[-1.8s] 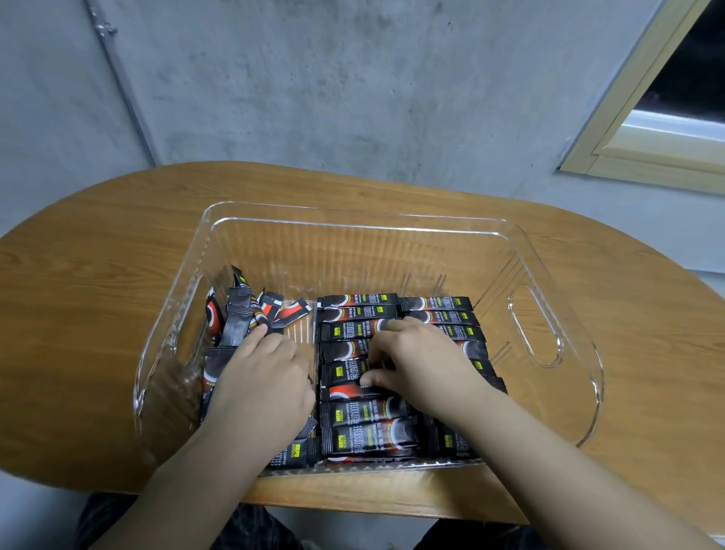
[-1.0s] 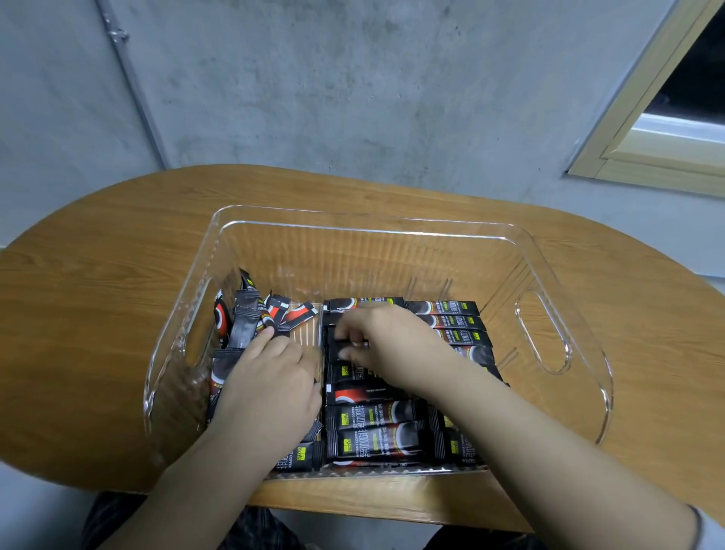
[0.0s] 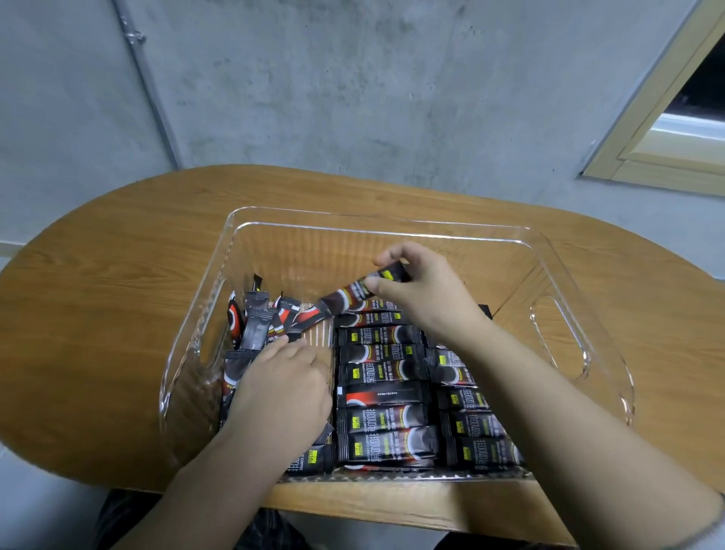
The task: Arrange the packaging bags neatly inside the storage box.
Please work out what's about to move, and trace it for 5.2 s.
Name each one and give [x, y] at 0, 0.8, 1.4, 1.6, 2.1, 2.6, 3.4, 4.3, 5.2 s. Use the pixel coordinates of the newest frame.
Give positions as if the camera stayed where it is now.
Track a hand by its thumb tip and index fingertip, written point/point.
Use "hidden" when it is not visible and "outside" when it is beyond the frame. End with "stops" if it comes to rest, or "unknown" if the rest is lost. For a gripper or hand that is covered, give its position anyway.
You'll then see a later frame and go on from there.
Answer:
black coffee stick packet: [365, 288] [407, 336] [396, 405] [390, 440] stops
black coffee stick packet: [301, 460] [301, 460] [301, 460] [301, 460] [301, 460] [295, 458] [387, 409] [380, 415] [380, 415]
left hand: [314, 422]/[310, 408] [313, 410]/[308, 400] [336, 370]/[335, 355] [338, 369]/[337, 351] [315, 412]/[309, 403] [338, 374]/[335, 351] [338, 378]/[331, 357] [336, 367]/[335, 352] [315, 413]/[312, 405]
right hand: [365, 281]/[377, 273] [423, 373]/[419, 360] [430, 400]/[429, 405] [423, 416]/[413, 424] [369, 418]/[365, 409] [318, 448]/[322, 455] [428, 383]/[424, 396] [335, 325]/[328, 319] [275, 307]/[270, 296]

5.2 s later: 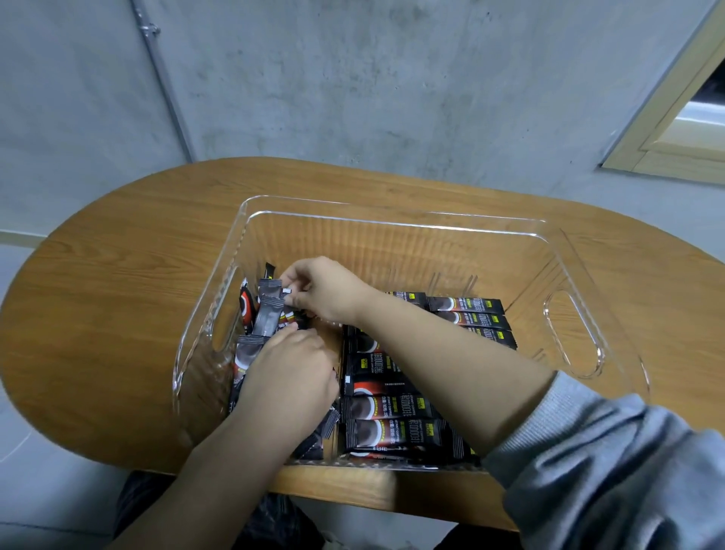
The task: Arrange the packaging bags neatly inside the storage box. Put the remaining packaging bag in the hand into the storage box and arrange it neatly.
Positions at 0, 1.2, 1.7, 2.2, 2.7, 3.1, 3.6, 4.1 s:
black coffee stick packet: [288, 308] [445, 238] [393, 321] [392, 385] [426, 389] stops
large bunch of black coffee stick packets: [258, 340] [258, 340] [258, 340] [258, 340] [258, 340] [279, 373] [279, 373] [293, 365]
left hand: [326, 403]/[324, 395] [341, 356]/[344, 346] [341, 358]/[343, 349] [339, 363]/[339, 351] [348, 360]/[342, 350] [321, 420]/[342, 352] [308, 410]/[332, 339] [319, 395]/[345, 334]
right hand: [288, 298]/[283, 287] [443, 282]/[434, 277] [430, 327]/[424, 344] [421, 370]/[429, 357] [438, 334]/[442, 342] [468, 326]/[464, 313] [485, 321]/[496, 287] [502, 318]/[512, 280]

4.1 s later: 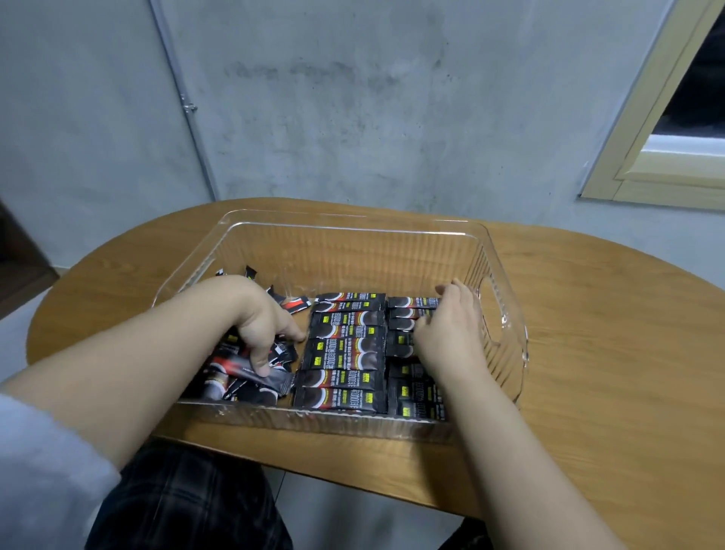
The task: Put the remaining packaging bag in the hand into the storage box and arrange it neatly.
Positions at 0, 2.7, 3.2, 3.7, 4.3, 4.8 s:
large bunch of black coffee stick packets: [247, 349] hidden hidden [256, 318] [306, 276] [284, 203]
right hand: [431, 312]/[442, 280] [442, 320]/[452, 292] [444, 319]/[453, 293] [442, 321]/[451, 297] [443, 321]/[452, 297] [374, 311]/[378, 293]

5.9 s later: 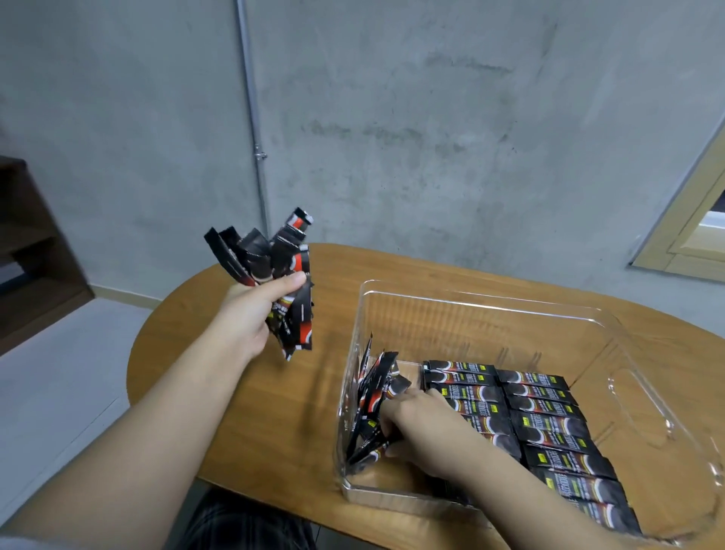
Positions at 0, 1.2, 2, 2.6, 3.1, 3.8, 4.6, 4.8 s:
large bunch of black coffee stick packets: [278, 284] [363, 229] [452, 297] [428, 408] [429, 415] [431, 419] [430, 429] [429, 430]
small bunch of black coffee stick packets: [369, 431] [382, 443] stops
left hand: [309, 280]/[302, 268] [397, 240]/[396, 218] [477, 318]/[478, 302] [438, 432]/[449, 392] [457, 428]/[438, 375] [456, 437]/[440, 400] [448, 465]/[434, 387] [439, 470]/[421, 378]
right hand: [385, 440]/[382, 420] [422, 233]/[416, 218] [518, 242]/[481, 238] [477, 355]/[457, 355] [454, 356]/[451, 368] [464, 360]/[459, 364] [447, 380]/[436, 385] [445, 381]/[436, 383]

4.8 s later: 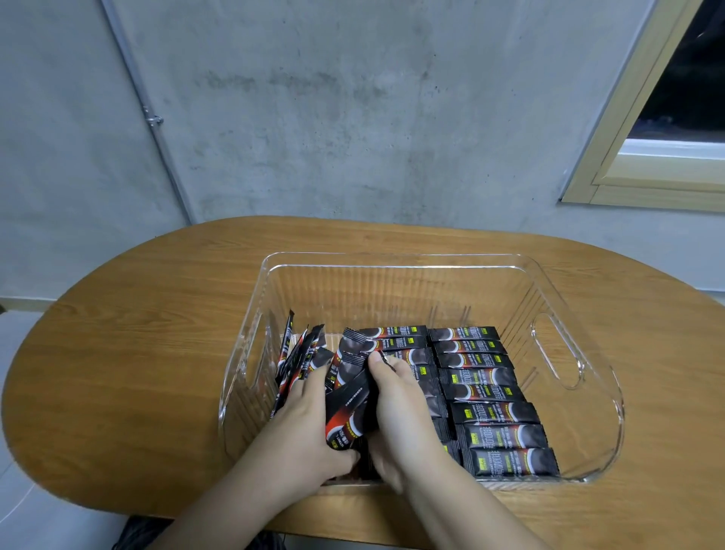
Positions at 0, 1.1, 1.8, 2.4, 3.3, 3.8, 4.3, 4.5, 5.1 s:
large bunch of black coffee stick packets: [349, 408] [353, 317] [211, 306] [267, 315] [254, 322] [302, 281] [295, 284] [288, 285] [259, 289]
small bunch of black coffee stick packets: [309, 426] [309, 426] [309, 426] [309, 426] [354, 397] [348, 288] [334, 315] [321, 304] [287, 294]
left hand: [362, 447]/[340, 353] [364, 347]/[344, 308] [233, 324]/[210, 291] [290, 328]/[274, 305] [278, 337]/[262, 309] [328, 304]/[314, 265] [341, 305]/[326, 265] [322, 311]/[318, 279] [301, 311]/[289, 298]
right hand: [361, 353]/[354, 357] [391, 286]/[377, 289] [335, 430]/[326, 398] [401, 416]/[392, 367] [351, 390]/[342, 396] [329, 270]/[321, 272] [333, 283]/[309, 293] [326, 289]/[306, 305] [321, 299]/[279, 299]

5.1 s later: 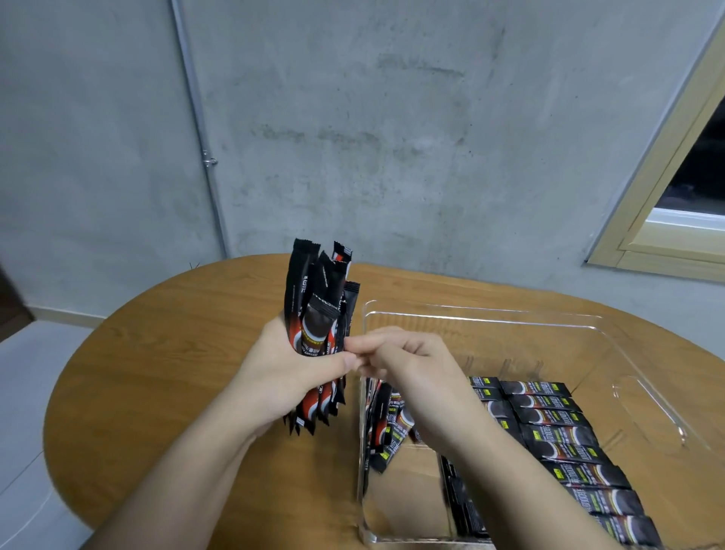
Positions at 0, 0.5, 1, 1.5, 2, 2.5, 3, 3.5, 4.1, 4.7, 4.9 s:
large bunch of black coffee stick packets: [316, 338] [296, 381] [302, 384] [305, 386] [301, 386] stops
small bunch of black coffee stick packets: [339, 344] [307, 386] [315, 383] [316, 386] [315, 390] [315, 389] [314, 388] [311, 386] stops
small bunch of black coffee stick packets: [389, 425] [389, 425] [388, 422] [386, 430] [388, 434] [395, 414] [441, 411] [451, 454] [458, 481] [456, 477] [451, 471]
left hand: [356, 363]/[341, 348] [300, 402]/[294, 374] [307, 403]/[298, 379] [311, 406]/[302, 385] stops
right hand: [374, 354]/[339, 351] [430, 429]/[403, 417] [388, 457]/[361, 415] [395, 461]/[357, 418] [396, 439]/[370, 432] [399, 408]/[392, 415] [460, 401]/[443, 399] [447, 484]/[466, 459] [476, 496]/[418, 470] [474, 491]/[426, 465] [467, 486]/[421, 456]

